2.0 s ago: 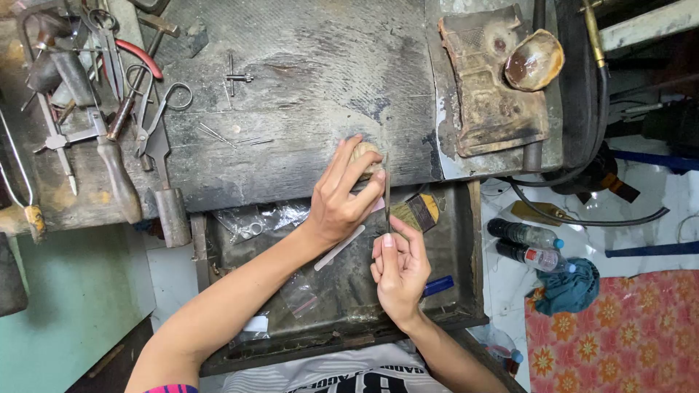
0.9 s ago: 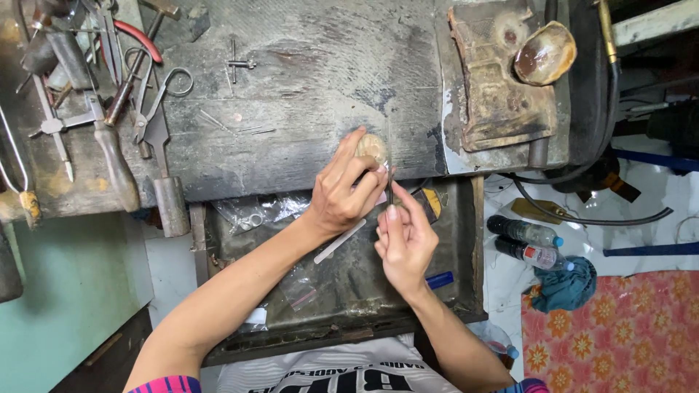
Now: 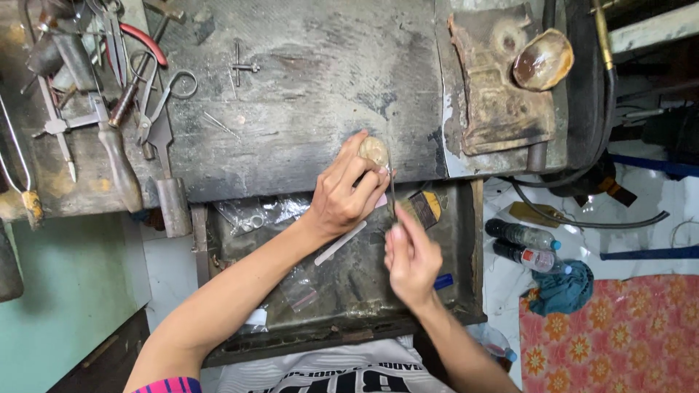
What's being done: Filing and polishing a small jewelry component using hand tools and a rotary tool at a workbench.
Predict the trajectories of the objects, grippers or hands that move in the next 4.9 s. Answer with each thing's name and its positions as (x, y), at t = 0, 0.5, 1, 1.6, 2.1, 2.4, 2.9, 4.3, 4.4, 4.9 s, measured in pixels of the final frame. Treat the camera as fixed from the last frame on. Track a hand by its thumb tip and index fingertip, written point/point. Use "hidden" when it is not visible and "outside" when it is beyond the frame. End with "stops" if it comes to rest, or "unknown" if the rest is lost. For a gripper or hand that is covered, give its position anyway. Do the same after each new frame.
slim metal hand file: (392, 192) (390, 177) (392, 186) (388, 193) (387, 191) (388, 188) (391, 173) (393, 186) (390, 178) (389, 189)
right hand: (399, 231)/(396, 208) (405, 212)/(398, 190) (400, 222)/(397, 197) (381, 232)/(388, 204) (382, 231)/(387, 203) (385, 228)/(390, 200) (393, 211)/(394, 186) (405, 219)/(401, 196) (402, 210)/(398, 187) (387, 230)/(390, 200)

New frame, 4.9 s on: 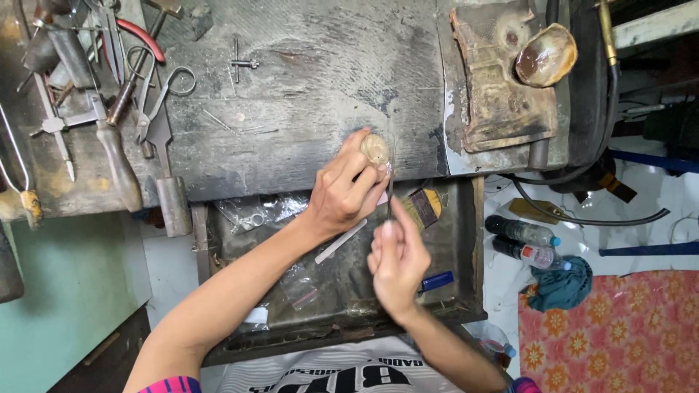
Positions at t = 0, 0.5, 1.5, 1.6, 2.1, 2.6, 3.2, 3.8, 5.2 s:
slim metal hand file: (391, 188) (393, 170) (389, 193) (389, 194) (382, 205) (390, 176) (392, 174) (391, 167) (429, 110)
left hand: (390, 169)/(382, 175) (390, 170)/(383, 174) (388, 168)/(379, 176) (389, 168)/(379, 176) (389, 167)/(382, 174) (390, 168)/(383, 171) (388, 167)/(380, 171) (387, 167)/(376, 174) (386, 168)/(388, 151)
right hand: (389, 229)/(392, 199) (389, 214)/(396, 185) (387, 234)/(393, 204) (383, 235)/(391, 207) (372, 240)/(384, 211) (379, 221)/(392, 191) (382, 218)/(391, 190) (387, 208)/(392, 180) (392, 166)/(404, 152)

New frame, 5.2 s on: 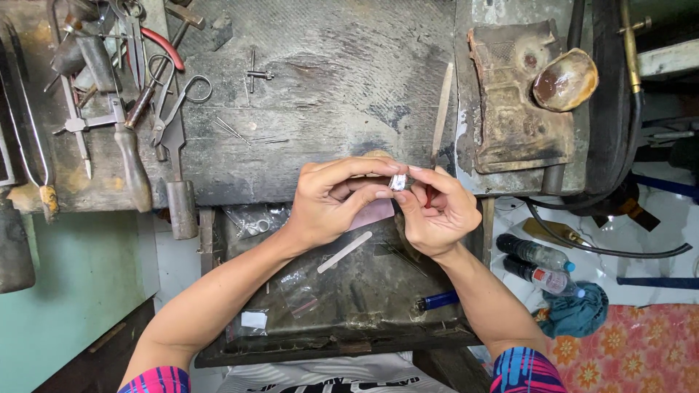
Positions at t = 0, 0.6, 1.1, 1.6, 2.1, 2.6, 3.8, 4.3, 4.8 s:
slim metal hand file: (439, 131) (443, 135) (435, 137) (424, 142) (424, 138) (428, 133) (404, 205) (404, 194) (404, 189)
right hand: (398, 185)/(412, 172) (399, 183)/(415, 175) (396, 180)/(407, 174) (396, 180)/(400, 175) (397, 173)/(398, 169) (419, 174)/(420, 153) (399, 243)/(408, 219) (399, 232)/(407, 205) (397, 230)/(406, 202)

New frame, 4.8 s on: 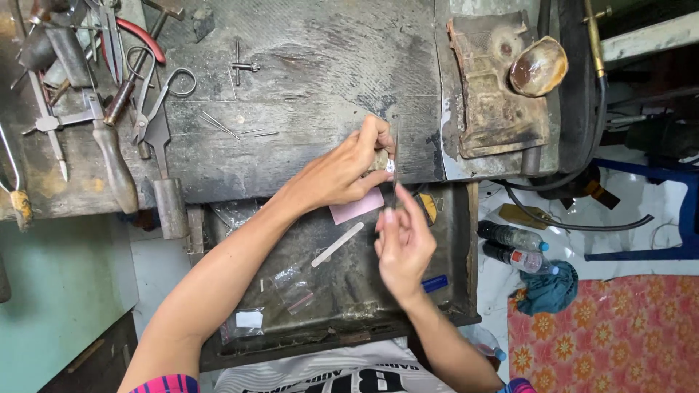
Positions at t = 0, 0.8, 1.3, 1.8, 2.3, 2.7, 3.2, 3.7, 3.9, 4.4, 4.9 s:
slim metal hand file: (395, 175) (397, 163) (394, 185) (394, 178) (394, 163) (394, 160) (400, 189) (392, 196) (391, 196) (389, 199) (391, 175)
left hand: (388, 177)/(386, 147) (390, 179)/(388, 147) (391, 179)/(383, 150) (390, 179)/(383, 147) (390, 179)/(382, 144) (389, 177)/(381, 142) (395, 172)/(393, 167) (396, 177)/(398, 169) (396, 174)/(395, 169) (392, 173)/(384, 179) (391, 173)/(380, 182)
right hand: (391, 215)/(398, 187) (387, 202)/(400, 173) (394, 225)/(400, 197) (396, 218)/(400, 189) (399, 200)/(401, 174) (402, 195)/(399, 169) (403, 226)/(406, 199) (392, 233)/(395, 204) (390, 232)/(394, 202) (387, 235)/(392, 206) (388, 217)/(393, 187)

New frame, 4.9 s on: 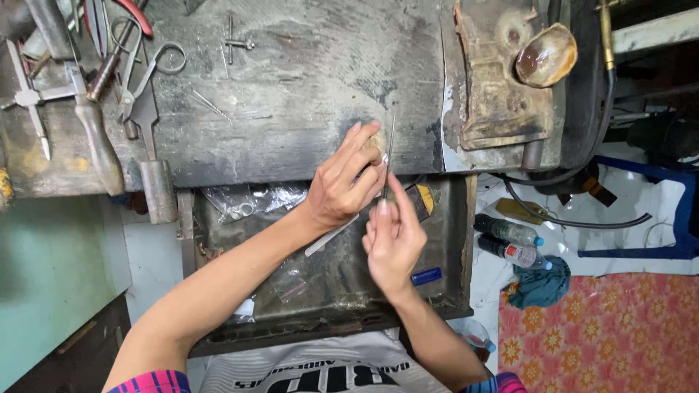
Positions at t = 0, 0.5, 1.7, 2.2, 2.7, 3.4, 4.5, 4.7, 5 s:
slim metal hand file: (389, 166) (384, 185) (383, 187) (387, 166) (388, 161) (408, 143) (394, 157) (391, 159) (392, 142)
small silver jewelry piece: (384, 158) (385, 159) (383, 157) (383, 160) (383, 159) (388, 160) (386, 131) stops
left hand: (388, 163)/(377, 173) (388, 163)/(375, 174) (387, 161)/(374, 172) (390, 164)/(376, 172) (389, 165)/(377, 173) (389, 163)/(381, 166) (383, 130)/(391, 123) stops
right hand: (384, 209)/(391, 178) (379, 224)/(389, 195) (374, 225)/(385, 196) (389, 207)/(391, 179) (393, 196)/(392, 170) (414, 179)/(414, 147) (393, 195)/(397, 167) (389, 200)/(394, 171) (391, 186)/(397, 153)

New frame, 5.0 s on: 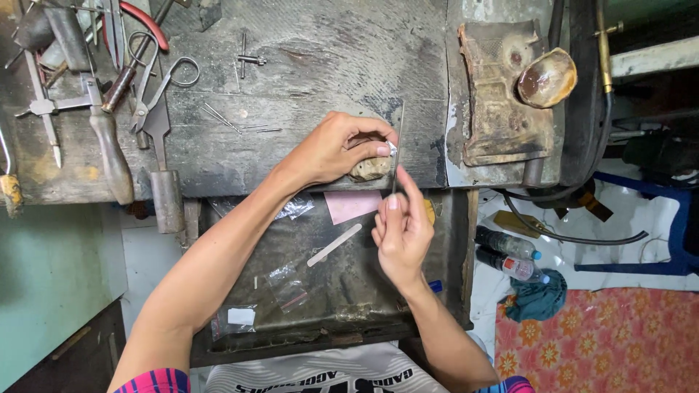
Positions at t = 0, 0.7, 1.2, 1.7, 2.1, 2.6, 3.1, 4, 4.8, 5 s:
right hand: (395, 202)/(402, 170) (401, 193)/(401, 166) (409, 205)/(407, 179) (413, 177)/(402, 151) (423, 182)/(410, 160) (425, 182)/(410, 162) (429, 180)/(411, 162) (408, 188)/(401, 161) (394, 200)/(400, 168) (385, 207)/(396, 176)

